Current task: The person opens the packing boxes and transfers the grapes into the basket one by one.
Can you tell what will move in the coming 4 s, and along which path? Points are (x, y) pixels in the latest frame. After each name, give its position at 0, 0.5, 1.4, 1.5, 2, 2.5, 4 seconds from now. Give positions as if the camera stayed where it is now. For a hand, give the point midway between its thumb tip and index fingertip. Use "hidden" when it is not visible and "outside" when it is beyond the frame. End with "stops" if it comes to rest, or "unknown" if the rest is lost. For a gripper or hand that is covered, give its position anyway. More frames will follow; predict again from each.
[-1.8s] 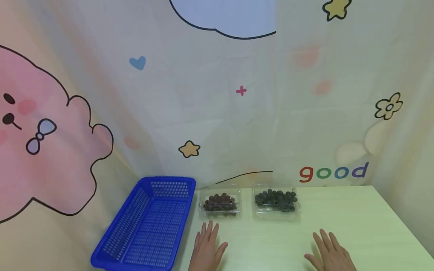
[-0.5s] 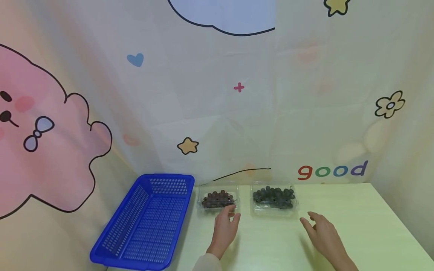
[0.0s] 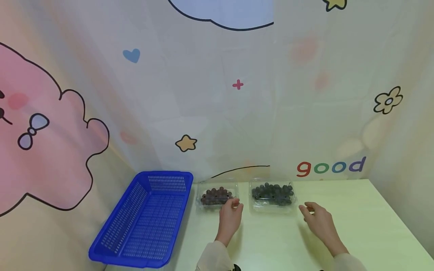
clear plastic clamshell box of dark grapes: (272, 196) (272, 196) (272, 196) (273, 196) (273, 198) (272, 202) (275, 219)
left hand: (242, 196) (248, 197) (251, 198) (252, 198) (253, 201) (254, 207) (256, 224)
right hand: (298, 199) (298, 198) (294, 197) (294, 197) (293, 200) (292, 204) (297, 224)

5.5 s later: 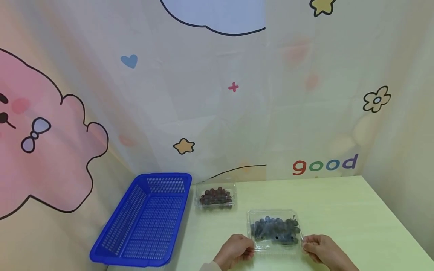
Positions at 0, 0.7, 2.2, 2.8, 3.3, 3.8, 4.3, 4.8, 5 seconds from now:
clear plastic clamshell box of dark grapes: (275, 232) (276, 239) stops
left hand: (254, 239) (253, 248) stops

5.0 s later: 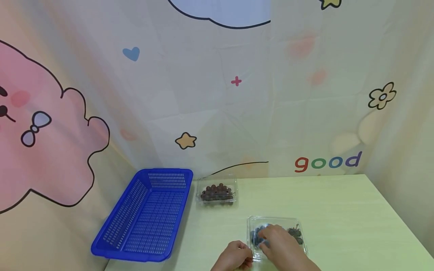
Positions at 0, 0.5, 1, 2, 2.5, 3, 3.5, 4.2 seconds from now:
right hand: (258, 236) (252, 241) (251, 246) (248, 247) (248, 246) (251, 250) (250, 252) (250, 248)

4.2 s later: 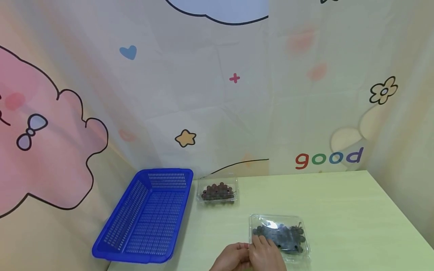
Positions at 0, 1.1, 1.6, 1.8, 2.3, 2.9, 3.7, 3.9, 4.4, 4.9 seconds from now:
right hand: (252, 246) (254, 236) (260, 234) (265, 235) (270, 237) (278, 234) (286, 240) stops

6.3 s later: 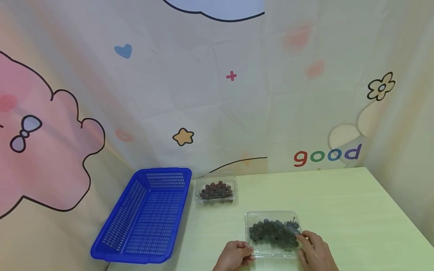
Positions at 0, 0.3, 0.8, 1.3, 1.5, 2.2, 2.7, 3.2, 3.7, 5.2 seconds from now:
clear plastic clamshell box of dark grapes: (274, 235) (275, 235) (275, 233) (274, 232) (275, 230) (274, 225) stops
right hand: (294, 234) (296, 232) (296, 217) (295, 202) (294, 196) (290, 183) (289, 178) (289, 181) (288, 190) (290, 197)

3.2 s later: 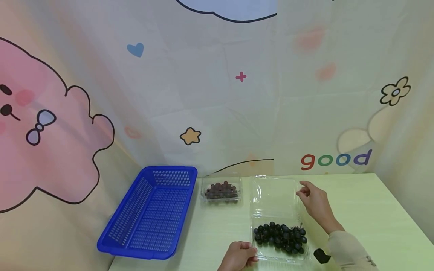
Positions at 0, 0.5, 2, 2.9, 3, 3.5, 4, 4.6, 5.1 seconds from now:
right hand: (295, 184) (294, 193) (295, 200) (297, 197) (298, 198) (298, 202) (301, 206) (302, 217) (303, 227)

